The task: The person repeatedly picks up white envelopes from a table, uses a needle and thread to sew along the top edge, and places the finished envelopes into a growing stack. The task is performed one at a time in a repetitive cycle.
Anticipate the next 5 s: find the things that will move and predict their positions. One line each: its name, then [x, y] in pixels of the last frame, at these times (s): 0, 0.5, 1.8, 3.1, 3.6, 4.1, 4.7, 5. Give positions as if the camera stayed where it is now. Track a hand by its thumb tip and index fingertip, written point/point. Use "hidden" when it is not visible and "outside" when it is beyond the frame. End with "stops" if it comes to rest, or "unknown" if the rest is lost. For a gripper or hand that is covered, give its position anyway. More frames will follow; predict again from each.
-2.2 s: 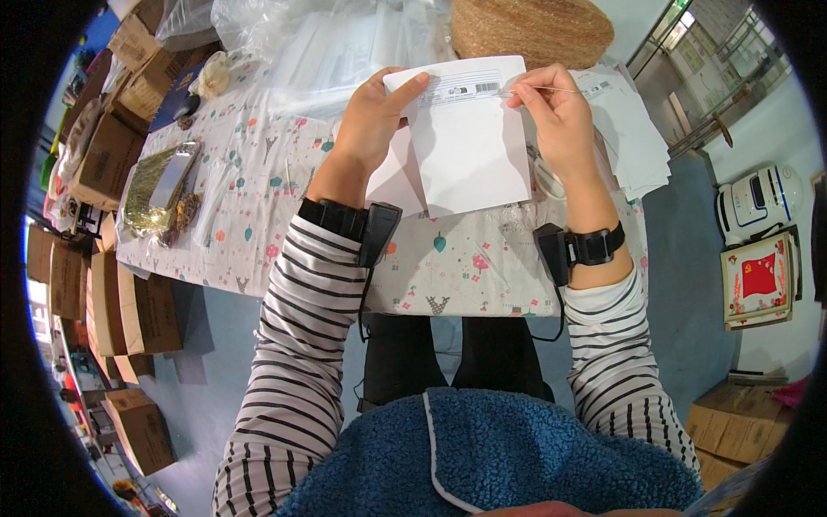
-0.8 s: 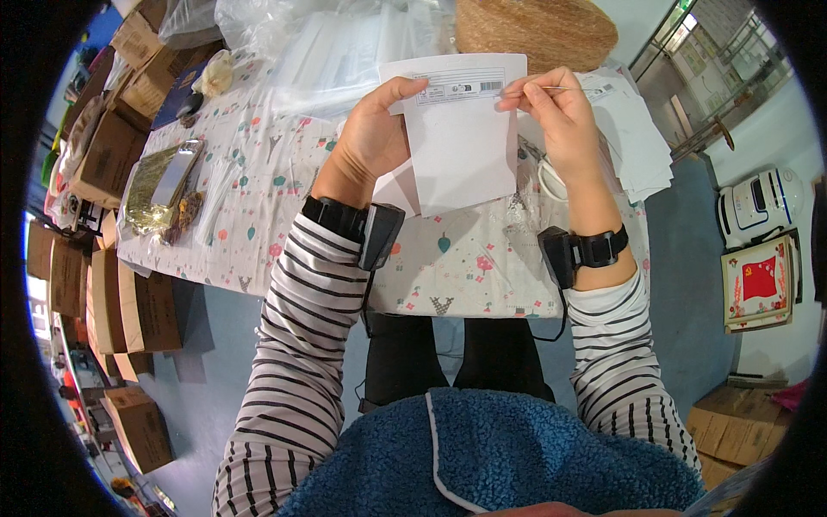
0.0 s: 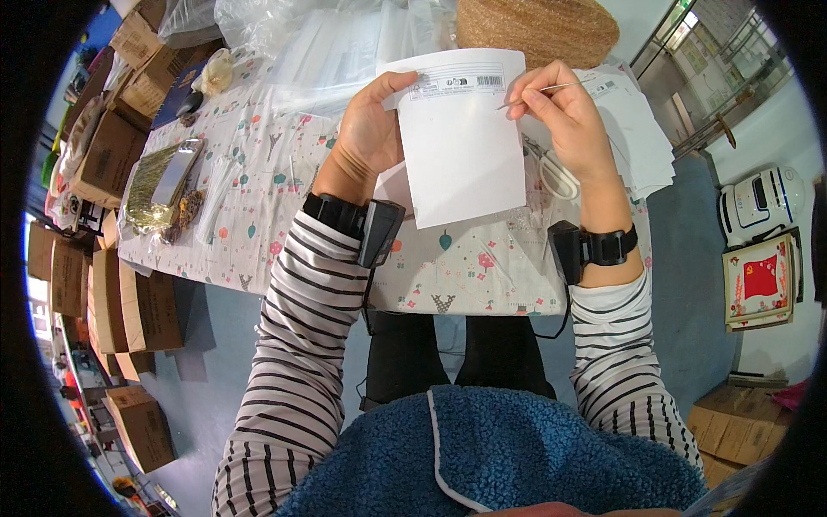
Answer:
white card with barcode: [460, 136] [462, 137] [460, 135] [477, 135] [483, 132] [503, 154] [494, 148] [480, 143]
thin metal needle: [535, 93] [535, 94] [531, 96] [555, 84] [561, 82] [546, 88] [554, 87] [543, 88]
left hand: [403, 73]/[447, 84] [405, 71]/[449, 80] [407, 72]/[448, 77] [417, 86]/[452, 83] [432, 86]/[451, 84] [473, 117]/[490, 86] [454, 106]/[470, 81] [435, 90]/[456, 82]
right hand: [527, 89]/[531, 95] [522, 95]/[524, 99] [513, 100]/[515, 104] [540, 76]/[537, 76] [546, 74]/[548, 75] [519, 84]/[521, 83] [531, 79]/[535, 83] [520, 84]/[522, 84]

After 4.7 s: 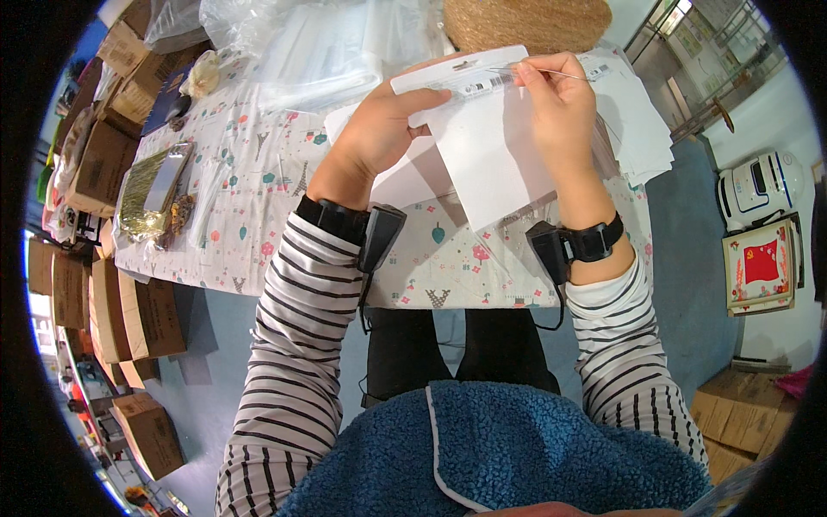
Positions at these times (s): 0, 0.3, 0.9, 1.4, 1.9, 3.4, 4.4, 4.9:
white card with barcode: [486, 136] [471, 131] [471, 127] [487, 123] [484, 123] [473, 108] stops
thin metal needle: [545, 71] [534, 72] [538, 71] [546, 72] [509, 87] [495, 90] stops
left hand: [442, 94]/[458, 69] [421, 79]/[444, 70] [425, 76]/[445, 65] [447, 101]/[461, 80] [453, 106]/[461, 84] [439, 89]/[440, 70] [441, 93]/[444, 74] [446, 94]/[447, 75]
right hand: [521, 64]/[526, 68] [510, 69]/[512, 70] [514, 69]/[513, 66] [521, 64]/[525, 66] [490, 83]/[496, 83] [482, 88]/[488, 85] [478, 91]/[484, 89] [479, 93]/[484, 91]

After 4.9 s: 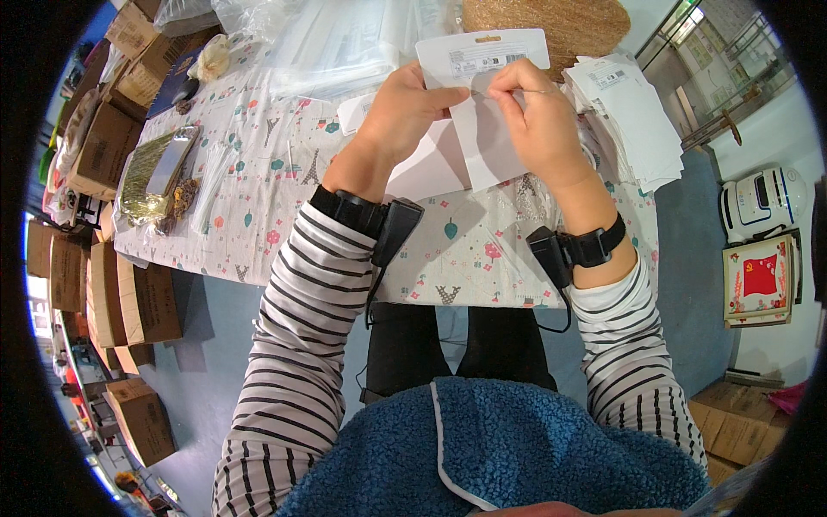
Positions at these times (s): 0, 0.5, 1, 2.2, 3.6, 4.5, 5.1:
white card with barcode: [492, 110] [496, 109] [494, 110] [493, 96] [657, 74] [644, 125] [658, 140]
white card with barcode: [430, 160] [430, 160] [430, 160] [430, 160] [430, 160] [430, 160] [395, 137]
thin metal needle: [509, 92] [509, 91] [524, 89] [544, 83] [686, 72] [664, 84] [651, 92]
left hand: [465, 90]/[466, 70] [468, 89]/[469, 72] [470, 85]/[471, 70] [467, 78]/[467, 66] [420, 85]/[395, 70] [390, 130]/[343, 89] [377, 76]/[352, 64]
right hand: [498, 90]/[503, 89] [498, 90]/[506, 89] [500, 88]/[507, 86] [519, 76]/[522, 76] [690, 73]/[688, 71] [683, 121]/[689, 121] [625, 77]/[634, 77]

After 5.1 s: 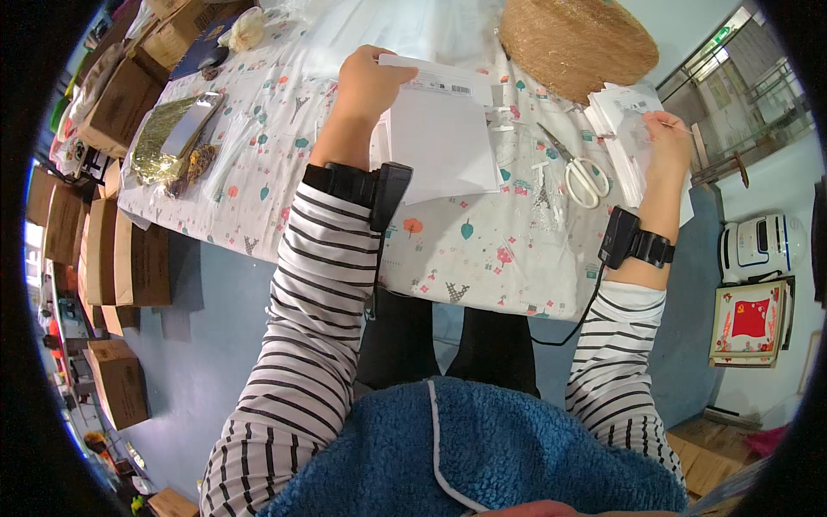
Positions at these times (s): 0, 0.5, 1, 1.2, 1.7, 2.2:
white card with barcode: [437, 132] [457, 96] [462, 94] [480, 85] [523, 127] [522, 128]
thin metal needle: [669, 125] [653, 115] [630, 103] [618, 97] [598, 100] [596, 100]
left hand: [412, 71]/[388, 57] [399, 31]/[389, 44] [420, 38]/[412, 45] [430, 37]/[423, 39] [497, 79]/[503, 80] [506, 96]/[514, 92]
right hand: [647, 108]/[655, 109] [646, 102]/[652, 104] [630, 91]/[638, 91] [598, 88]/[606, 88] [565, 92]/[570, 93] [561, 92]/[566, 96]

